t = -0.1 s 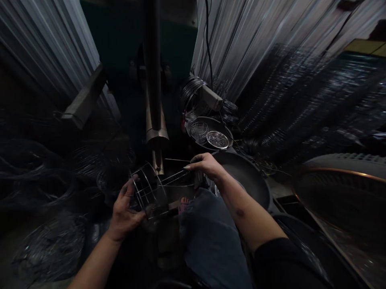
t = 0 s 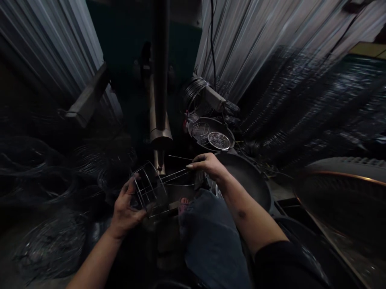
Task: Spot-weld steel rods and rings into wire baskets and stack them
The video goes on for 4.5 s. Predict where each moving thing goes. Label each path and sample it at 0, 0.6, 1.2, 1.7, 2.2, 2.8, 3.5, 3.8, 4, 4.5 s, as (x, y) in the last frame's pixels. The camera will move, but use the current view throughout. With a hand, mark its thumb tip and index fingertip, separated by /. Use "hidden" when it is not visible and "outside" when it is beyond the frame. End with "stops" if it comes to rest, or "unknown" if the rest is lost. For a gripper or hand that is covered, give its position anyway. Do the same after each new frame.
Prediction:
round wire basket: (149, 191) (147, 187) (148, 186) (149, 183) (151, 182) (151, 181) (149, 180) (148, 180) (148, 179) (150, 176)
left hand: (151, 202)/(136, 175) (152, 197)/(136, 169) (152, 195)/(137, 168) (152, 192)/(137, 164) (152, 190)/(140, 163) (152, 190)/(141, 164) (151, 190)/(137, 164) (150, 189)/(136, 163) (150, 188)/(136, 162) (152, 185)/(138, 159)
right hand: (187, 167)/(192, 166) (185, 163)/(191, 162) (185, 162)/(190, 161) (184, 158)/(189, 158) (185, 157)/(191, 157) (184, 157)/(191, 158) (189, 166)/(194, 168) (181, 165)/(186, 167) (181, 165)/(186, 167) (180, 160)/(185, 162)

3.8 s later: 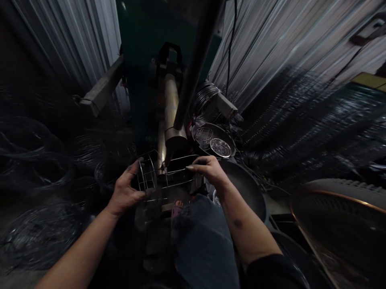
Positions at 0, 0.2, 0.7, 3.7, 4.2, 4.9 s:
round wire basket: (151, 177) (152, 177) (153, 174) hidden hidden (145, 229)
curved steel handle wires: (180, 170) (179, 170) (179, 166) hidden hidden (177, 202)

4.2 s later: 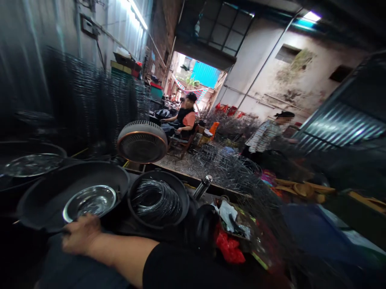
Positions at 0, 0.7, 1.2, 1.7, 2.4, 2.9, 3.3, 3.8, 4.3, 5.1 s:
right hand: (59, 240)/(63, 231) outside outside outside outside unknown

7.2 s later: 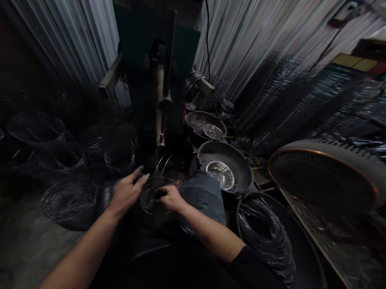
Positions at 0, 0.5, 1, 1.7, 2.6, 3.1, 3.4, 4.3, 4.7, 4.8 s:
round wire basket: (157, 195) (154, 206) (153, 207) (158, 205) (164, 193) (165, 192) (166, 191) (166, 190) (161, 188) (160, 187)
curved steel handle wires: (164, 164) (159, 174) (160, 173) (161, 146) (160, 136) (160, 136) (160, 136) (165, 136) (162, 136) (161, 135)
left hand: (147, 176)/(144, 170) (157, 172)/(156, 169) unknown
right hand: (157, 202)/(153, 197) (153, 190)/(151, 192) (168, 182)/(170, 174) (167, 147)/(163, 146) (169, 137)/(165, 137) (171, 137)/(166, 137) (171, 137)/(166, 136) (173, 137)/(174, 136) (176, 138)/(178, 138) (175, 138)/(177, 138)

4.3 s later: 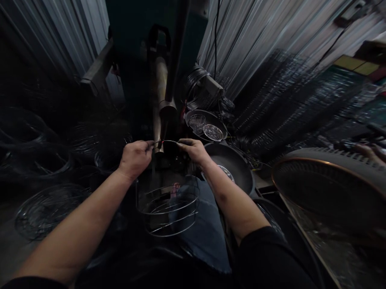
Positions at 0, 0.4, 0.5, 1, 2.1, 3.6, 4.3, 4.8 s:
round wire basket: (168, 208) (163, 207) (161, 206) (159, 204) (156, 213) hidden hidden (138, 187)
curved steel handle wires: (166, 142) (162, 143) (161, 142) (160, 142) (164, 148) hidden hidden (167, 167)
small metal wire piece: hidden hidden hidden hidden hidden hidden (221, 186) (177, 170)
left hand: (153, 146)/(154, 143) (147, 149)/(145, 147) (145, 149)/(143, 146) (144, 149)/(142, 146) (138, 207)/(142, 208) unknown
right hand: (175, 144)/(176, 142) (179, 146)/(180, 145) (178, 145)/(179, 145) (177, 146)/(180, 146) (195, 162)/(196, 161) (216, 179)/(218, 179) (218, 183)/(220, 183) (179, 172)/(179, 172)

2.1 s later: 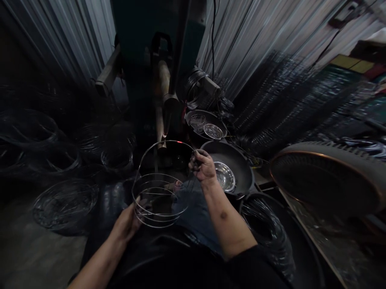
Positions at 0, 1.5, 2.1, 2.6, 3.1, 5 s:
round wire basket: (160, 199) hidden hidden (143, 178) (140, 173) (139, 157)
curved steel handle wires: (166, 142) hidden hidden (169, 161) (167, 154) (165, 140)
small metal wire piece: hidden hidden (220, 179) (179, 161) (168, 152) hidden
right hand: (195, 152)/(196, 152) (216, 174)/(218, 175) (217, 176)/(220, 177) (181, 162)/(180, 164) (169, 154)/(169, 156) (157, 167)/(154, 168)

